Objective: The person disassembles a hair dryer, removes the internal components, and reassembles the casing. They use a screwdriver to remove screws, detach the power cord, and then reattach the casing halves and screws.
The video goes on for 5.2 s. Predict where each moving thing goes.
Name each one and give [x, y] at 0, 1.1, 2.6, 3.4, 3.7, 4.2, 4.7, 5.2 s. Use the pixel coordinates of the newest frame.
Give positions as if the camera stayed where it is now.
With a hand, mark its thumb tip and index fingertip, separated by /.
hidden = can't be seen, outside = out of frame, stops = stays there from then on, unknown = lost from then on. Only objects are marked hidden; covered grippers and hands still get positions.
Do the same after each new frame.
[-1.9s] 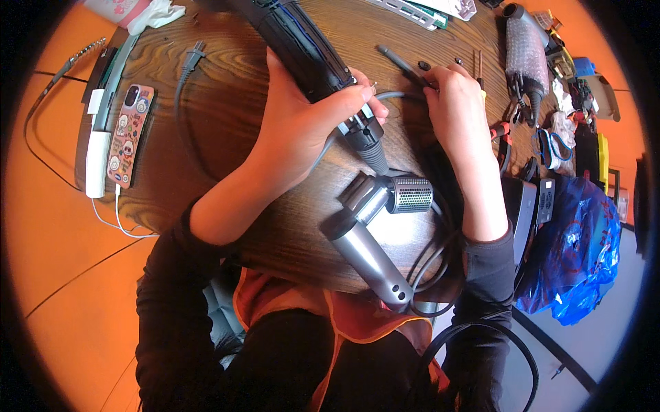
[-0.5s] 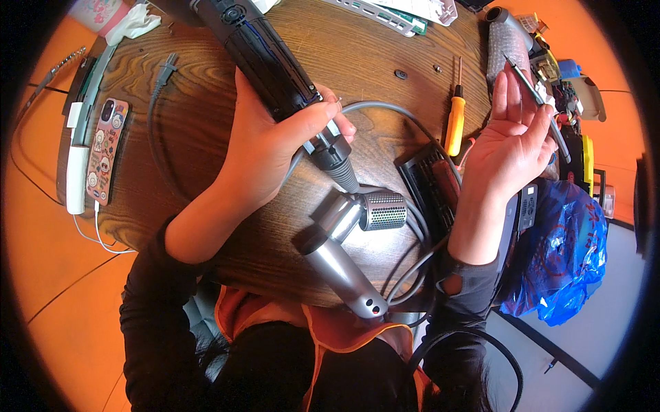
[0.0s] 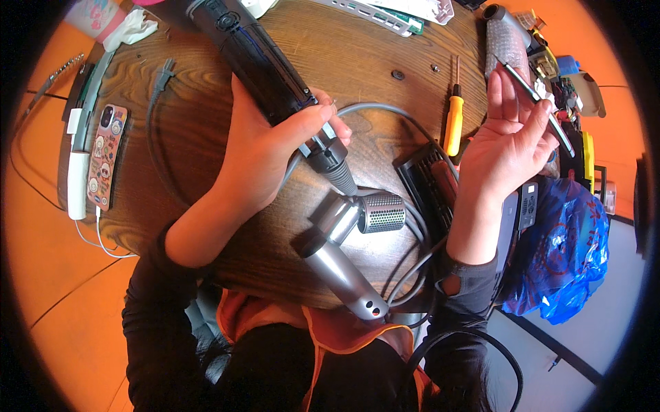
pink and grey hair dryer: [245, 46] [229, 45] [260, 38] [250, 39] [271, 35] [290, 29] [296, 29] [298, 33]
slim grey precision screwdriver: [538, 102] [493, 99] [501, 104] [415, 66] [415, 56] outside [326, 4] [327, 4]
small black oval button cap: [397, 74] [397, 74] [397, 74] [397, 76] [369, 55] outside hidden hidden
left hand: [321, 111]/[290, 49] [310, 121]/[269, 57] [337, 127]/[287, 59] [325, 121]/[292, 50] [341, 125]/[289, 54] [350, 136]/[290, 48] [352, 138]/[290, 48] [357, 145]/[298, 50]
right hand: [548, 106]/[535, 91] [497, 94]/[499, 95] [490, 95]/[492, 91] [404, 84]/[408, 73] [404, 68]/[409, 64] outside outside [273, 3]/outside

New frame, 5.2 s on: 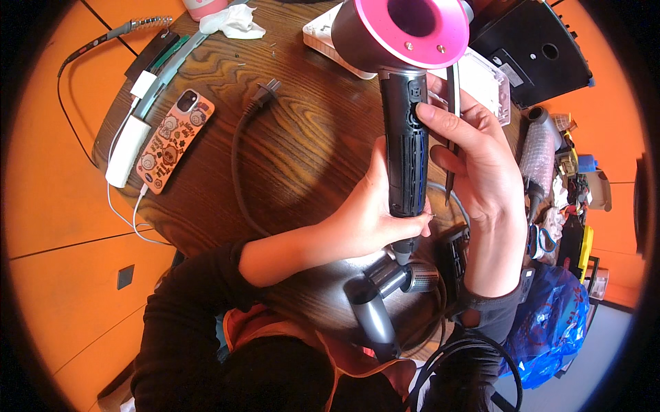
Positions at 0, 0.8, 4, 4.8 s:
pink and grey hair dryer: [405, 115] [403, 112] [370, 105] [379, 109]
slim grey precision screwdriver: [454, 122] [468, 89] [538, 366] [495, 216]
left hand: [421, 219]/[400, 129] [421, 213]/[400, 133] [406, 205]/[392, 134] [410, 207]/[389, 136]
right hand: [423, 105]/[417, 81] [420, 92]/[424, 92] [603, 321]/[596, 322] [491, 213]/[492, 196]

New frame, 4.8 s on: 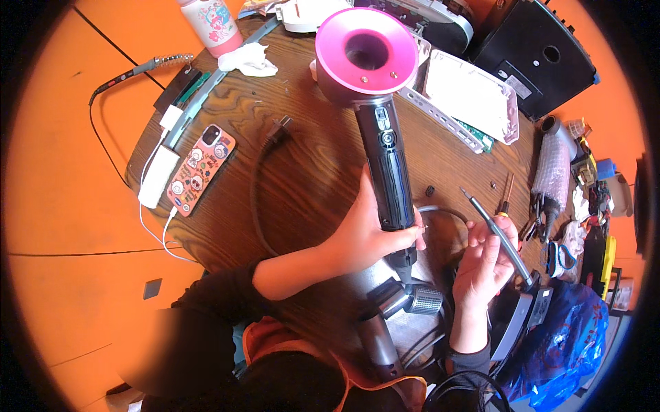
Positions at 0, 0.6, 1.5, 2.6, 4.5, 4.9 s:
pink and grey hair dryer: [382, 139] [380, 138] [376, 136] [364, 130] [368, 137] [378, 155]
slim grey precision screwdriver: [500, 237] [497, 239] [485, 235] [478, 219] [494, 231] [494, 228]
left hand: [414, 231]/[394, 164] [413, 229]/[389, 161] [412, 226]/[395, 161] [389, 213]/[377, 155] [407, 222]/[392, 164] [408, 211]/[409, 181]
right hand: [496, 234]/[497, 217] [505, 240]/[491, 223] [485, 231]/[487, 219] [454, 221]/[463, 211] [497, 230]/[492, 216] [504, 226]/[493, 215]

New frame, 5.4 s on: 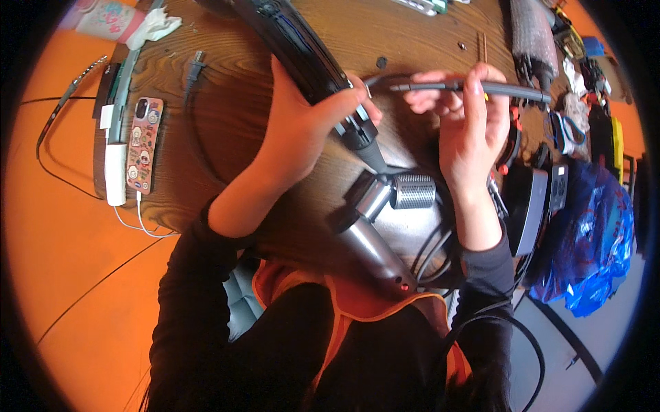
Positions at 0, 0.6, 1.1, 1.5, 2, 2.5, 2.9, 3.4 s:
slim grey precision screwdriver: [472, 88] [492, 130] [401, 108] [395, 107] [385, 114] [379, 112] [380, 110] [372, 112]
left hand: [356, 91]/[327, 46] [361, 94]/[320, 51] [361, 105]/[322, 48] [364, 110]/[324, 45] [363, 112]/[329, 42] [362, 116]/[330, 45] [358, 107]/[325, 57] [357, 106]/[327, 59]
right hand: [482, 82]/[467, 65] [449, 99]/[434, 101] [379, 119]/[387, 107] [391, 113]/[395, 99] [387, 123]/[388, 101] [379, 119]/[390, 100] stops

